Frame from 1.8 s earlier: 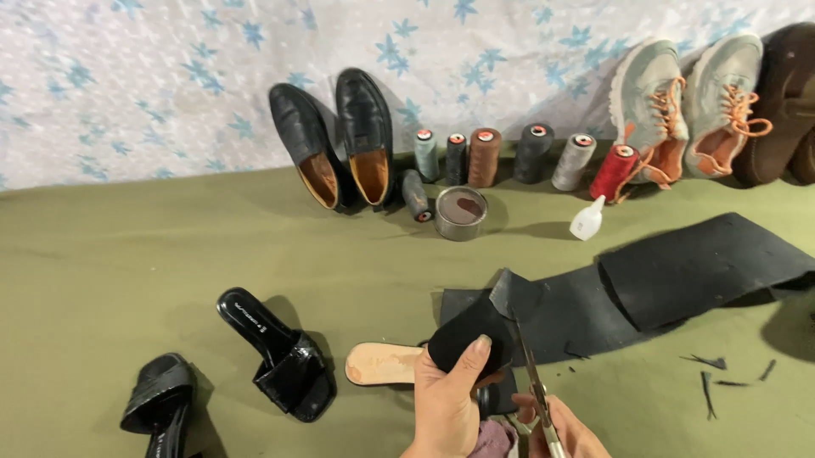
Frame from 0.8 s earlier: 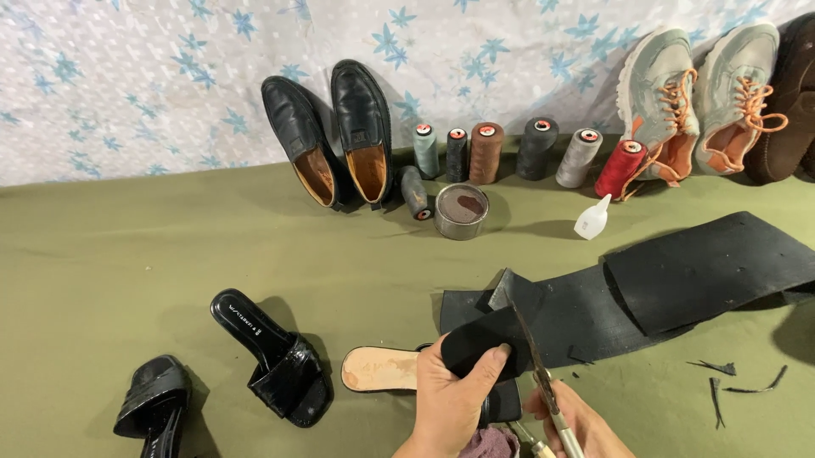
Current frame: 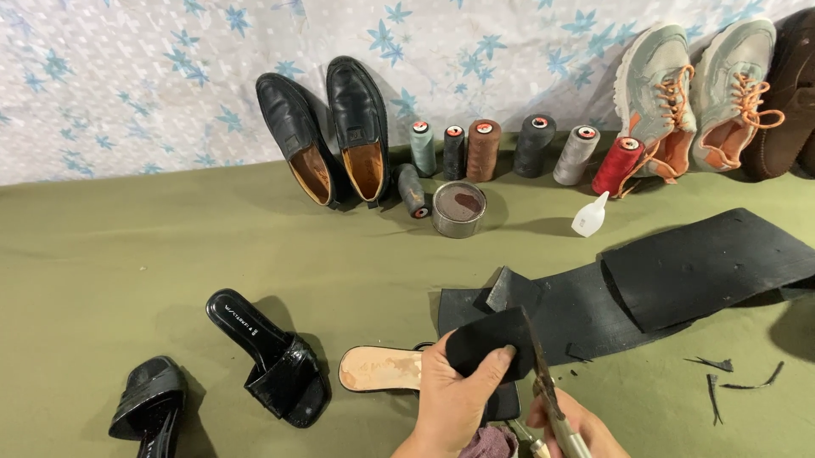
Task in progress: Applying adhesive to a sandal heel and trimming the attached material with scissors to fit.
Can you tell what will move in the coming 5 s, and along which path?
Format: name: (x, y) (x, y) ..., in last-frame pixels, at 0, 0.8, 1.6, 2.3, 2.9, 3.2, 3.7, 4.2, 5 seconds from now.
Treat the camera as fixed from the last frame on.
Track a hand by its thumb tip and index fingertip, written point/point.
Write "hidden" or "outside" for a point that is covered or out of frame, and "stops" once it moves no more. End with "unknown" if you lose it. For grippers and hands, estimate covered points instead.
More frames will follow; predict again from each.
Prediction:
small black rubber sole piece: (489, 347) (490, 345) (495, 346) (497, 349) (501, 357) (504, 360) (504, 362) (499, 363) (495, 367)
large metal scissors: (546, 384) (545, 385) (554, 390) (556, 391) (558, 393) (561, 395) (562, 393) (565, 392) (583, 393)
left hand: (509, 350)/(513, 345) (509, 348)/(511, 343) (514, 349)/(513, 347) (518, 351)/(511, 363) (521, 362)/(524, 356) (525, 363)/(525, 362) (524, 362)/(513, 372) (517, 358)/(510, 370) (510, 361)/(509, 363)
right hand: (540, 406)/(533, 415) (535, 394)/(520, 392) (563, 422)/(543, 432) (564, 414)/(559, 424) (567, 435)/(541, 384) (564, 420)/(540, 425) (563, 424)/(560, 425) (562, 409)/(568, 425) (585, 427)/(603, 429)

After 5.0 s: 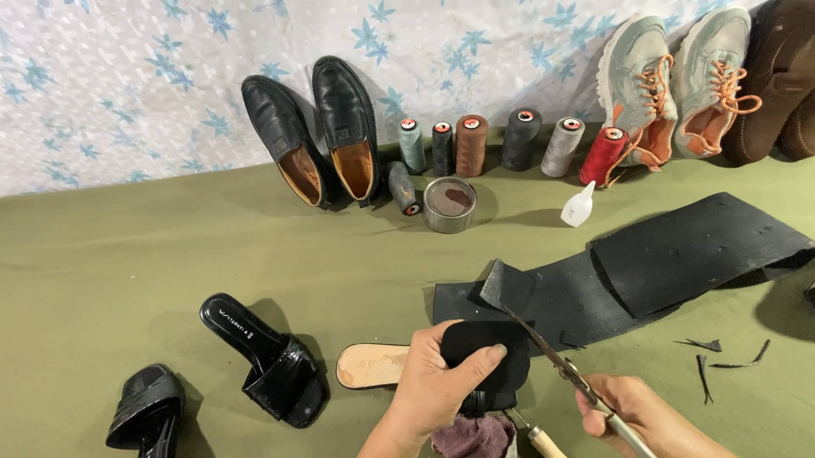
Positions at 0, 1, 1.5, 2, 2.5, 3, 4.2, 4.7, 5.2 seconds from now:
small black rubber sole piece: (486, 356) (493, 347) (492, 354) (492, 362) (472, 306) (473, 301) (484, 323) (469, 337) (476, 343)
large metal scissors: (576, 379) (572, 375) (583, 378) (598, 381) (601, 353) (569, 364) (570, 364) (555, 381) (535, 389)
left hand: (501, 349)/(501, 352) (510, 341)/(512, 338) (508, 349)/(510, 346) (507, 360)/(500, 365) (450, 308)/(480, 298) (409, 306)/(476, 279) (478, 327)/(473, 331) (479, 332)/(474, 325) (487, 335)/(473, 336)
right hand: (578, 412)/(595, 413) (596, 404)/(552, 386) (588, 406)/(598, 411) (586, 410)/(628, 411) (578, 382)/(594, 391) (547, 381)/(555, 396) (551, 397)/(543, 362) (565, 446)/(525, 387) (542, 396)/(509, 394)

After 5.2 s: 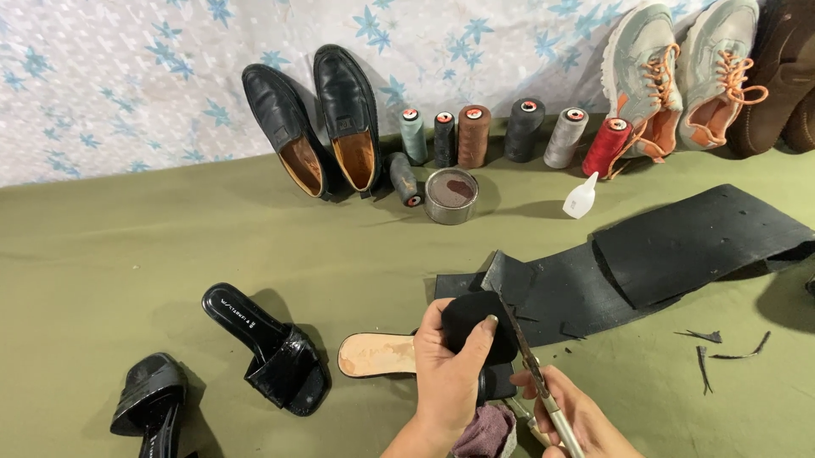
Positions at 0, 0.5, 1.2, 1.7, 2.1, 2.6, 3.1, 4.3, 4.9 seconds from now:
small black rubber sole piece: (479, 328) (483, 325) (489, 331) (479, 324) (486, 330) (494, 336) (500, 336) (504, 345) (515, 355)
large metal scissors: (536, 377) (537, 374) (546, 375) (539, 375) (544, 373) (545, 370) (547, 371) (553, 370) (550, 354)
left hand: (490, 321)/(475, 321) (490, 317)/(468, 330) (497, 322)/(477, 327) (486, 313)/(468, 318) (496, 322)/(483, 310) (514, 328)/(498, 307) (521, 328)/(505, 306) (524, 332)/(522, 328) (525, 341)/(512, 363)
right hand: (543, 383)/(511, 381) (535, 407)/(511, 384) (548, 414)/(546, 410) (555, 384)/(516, 387) (557, 416)/(512, 379) (550, 391)/(535, 401) (537, 400)/(568, 398) (558, 415)/(551, 368) (541, 366)/(544, 345)

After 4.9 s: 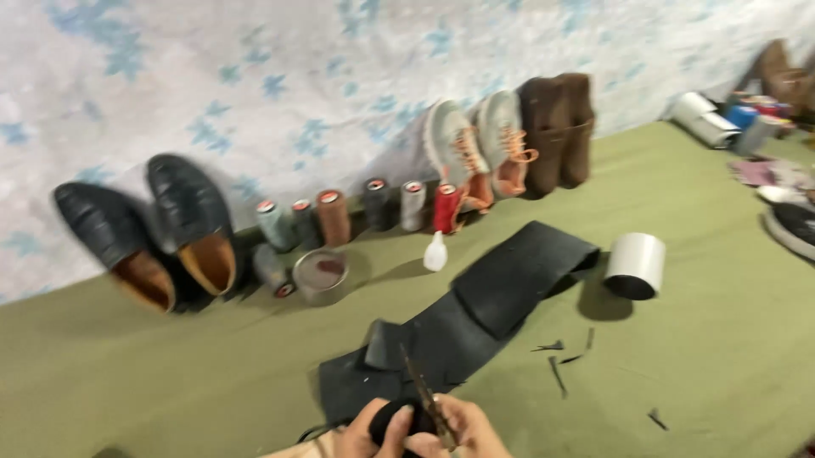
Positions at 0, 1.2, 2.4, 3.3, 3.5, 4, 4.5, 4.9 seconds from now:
small black rubber sole piece: (400, 424) (360, 405) (349, 415) (358, 414) (362, 413) (367, 415) (362, 420) (367, 426)
large metal scissors: (433, 410) (434, 397) (432, 406) (437, 407) (439, 408) (442, 413) (450, 414) (455, 412)
left hand: (405, 406)/(400, 433) (368, 395)/(368, 383) (361, 416)/(363, 382) (372, 413)/(373, 388) (374, 413)/(373, 382) (382, 415)/(379, 385) (374, 411)/(378, 399) (381, 414)/(386, 403)
right hand: (425, 426)/(428, 401) (406, 413)/(404, 412) (441, 406)/(421, 427) (452, 417)/(428, 429) (451, 422)/(434, 426) (449, 442)/outside (446, 405)/(431, 436) (446, 389)/(434, 406)

